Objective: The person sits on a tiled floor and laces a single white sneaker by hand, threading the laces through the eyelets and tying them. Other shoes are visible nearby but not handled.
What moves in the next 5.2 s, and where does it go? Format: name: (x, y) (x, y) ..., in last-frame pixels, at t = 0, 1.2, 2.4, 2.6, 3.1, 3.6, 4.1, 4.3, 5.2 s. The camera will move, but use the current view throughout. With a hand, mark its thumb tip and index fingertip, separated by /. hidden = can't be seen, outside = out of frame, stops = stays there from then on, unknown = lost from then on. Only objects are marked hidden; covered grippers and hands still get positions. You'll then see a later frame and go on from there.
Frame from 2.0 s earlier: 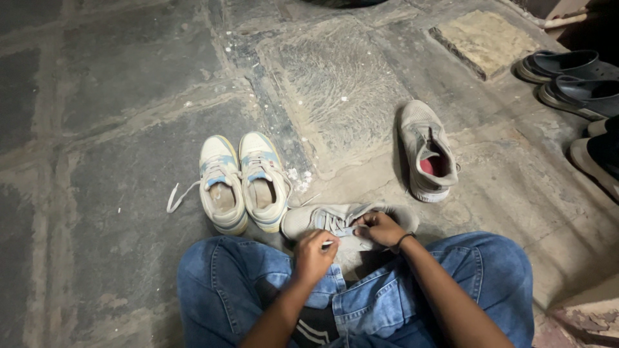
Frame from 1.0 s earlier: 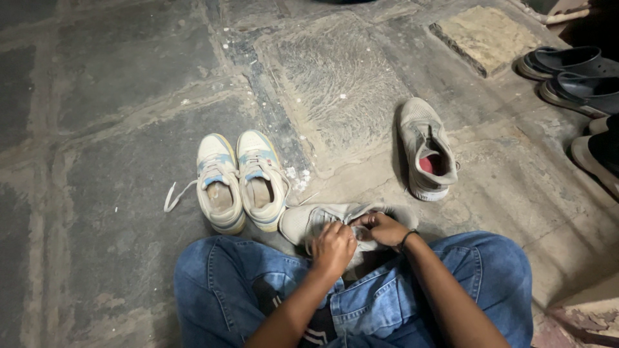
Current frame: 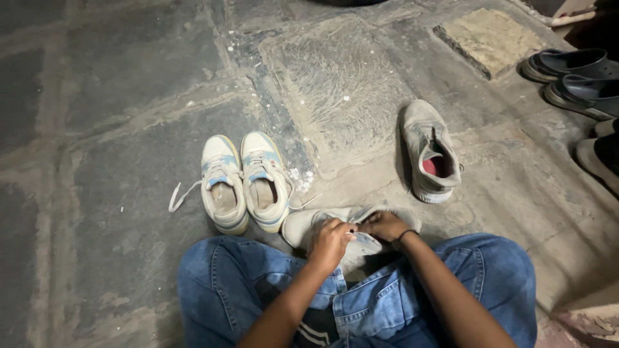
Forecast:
white shoelace: (343, 223) (348, 222) (357, 220) (355, 220) (353, 223) (345, 226) (336, 230) (330, 234) (326, 243)
left hand: (355, 238)/(355, 229) (353, 236)/(351, 234) (353, 239)/(351, 234) (352, 238)/(350, 234) (352, 238)/(350, 236) (336, 246)/(334, 246) (306, 258)/(304, 255) (297, 255)/(295, 252) (298, 262)/(291, 253)
right hand: (359, 230)/(363, 230) (359, 225)/(361, 220) (371, 209)/(380, 213) (364, 214)/(372, 218) (360, 219)/(369, 218) (361, 217)/(372, 218) (365, 216)/(370, 218) (365, 216)/(371, 217) (363, 227)/(364, 231)

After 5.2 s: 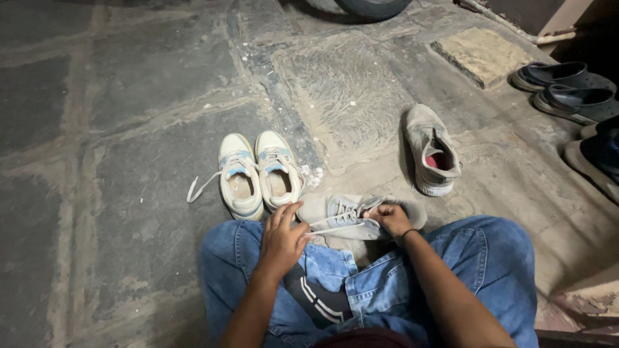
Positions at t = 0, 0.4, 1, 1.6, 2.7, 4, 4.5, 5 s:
white shoelace: (339, 220) (339, 220) (339, 219) (341, 219) (341, 215) (349, 212) (345, 214) (344, 214)
left hand: (313, 237)/(307, 229) (309, 236)/(306, 233) (308, 232)/(308, 228) (310, 232)/(315, 228) (325, 219)/(325, 214) (354, 221)/(352, 223) (331, 224)/(335, 222) (326, 215)/(330, 216)

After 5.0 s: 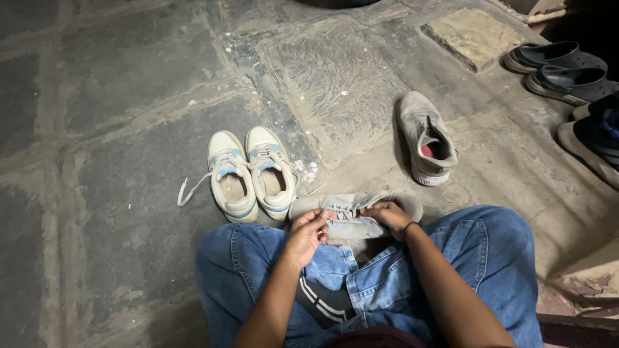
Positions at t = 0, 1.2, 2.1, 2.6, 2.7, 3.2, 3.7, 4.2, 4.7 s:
left hand: (324, 214)/(328, 215) (333, 220)/(338, 220) (338, 222)/(341, 222) (342, 226)/(346, 224) (342, 225)/(346, 224) (345, 225)/(349, 226) (352, 227)/(351, 228) (349, 220)/(352, 225) (335, 211)/(345, 215)
right hand: (363, 212)/(367, 218) (370, 202)/(367, 210) (368, 208)/(369, 215) (370, 203)/(370, 212) (367, 208)/(366, 216) (368, 216)/(366, 219) (365, 213)/(368, 219) (368, 210)/(369, 216) (371, 205)/(368, 211)

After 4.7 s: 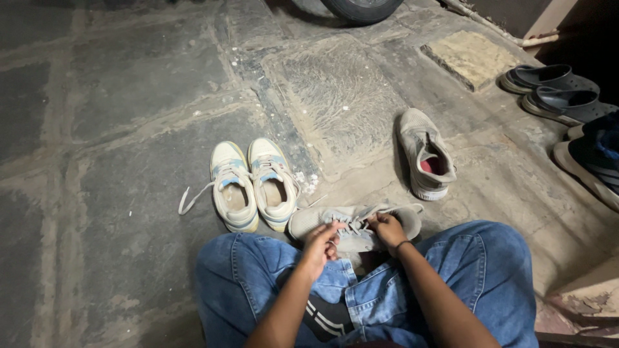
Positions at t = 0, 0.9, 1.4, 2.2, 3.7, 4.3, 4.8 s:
white shoelace: (350, 225) (349, 224) (354, 225) (359, 223) (370, 166) (342, 217) (349, 222)
left hand: (334, 223)/(344, 227) (338, 226)/(339, 225) (347, 229)/(347, 225) (370, 217)/(365, 213) (372, 90)/(373, 93) (330, 174)/(335, 177) (352, 224)/(354, 228)
right hand: (369, 217)/(366, 223) (373, 212)/(375, 224) (376, 210)/(370, 216) (373, 211)/(366, 211) (363, 230)/(363, 231) (385, 208)/(378, 197) (368, 213)/(362, 204)

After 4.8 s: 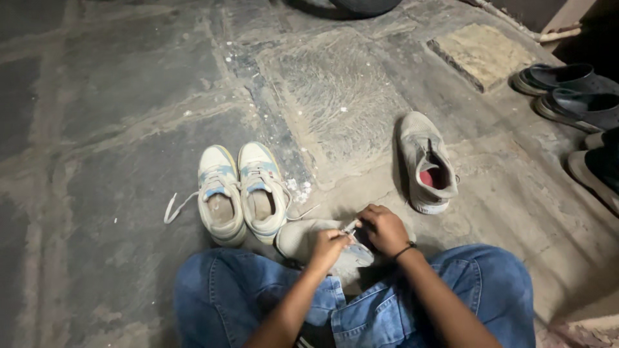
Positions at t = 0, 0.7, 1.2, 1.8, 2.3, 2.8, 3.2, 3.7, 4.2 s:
left hand: (348, 236)/(350, 241) (350, 232)/(354, 237) (353, 230)/(355, 235) (357, 223)/(357, 234) (355, 224)/(358, 232) (354, 226)/(356, 227) (356, 226)/(356, 228) (358, 227)/(361, 228) (354, 227)/(357, 232)

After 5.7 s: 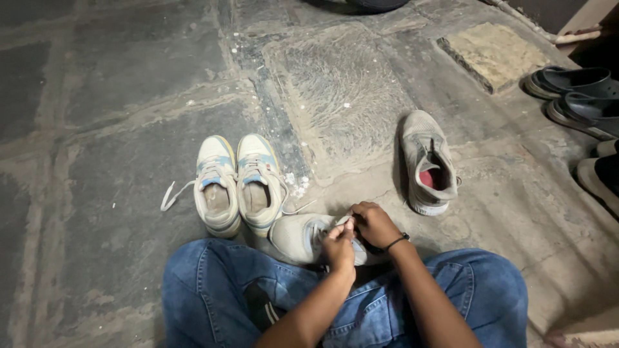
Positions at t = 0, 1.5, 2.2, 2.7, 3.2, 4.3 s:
white shoelace: (336, 228) (335, 227) (332, 244) (332, 244) (332, 244) (342, 243)
right hand: (354, 221)/(353, 216) (351, 212)/(353, 213) (343, 222)/(353, 222) (343, 219)/(353, 218) (345, 215)/(353, 216) (349, 209)/(352, 213)

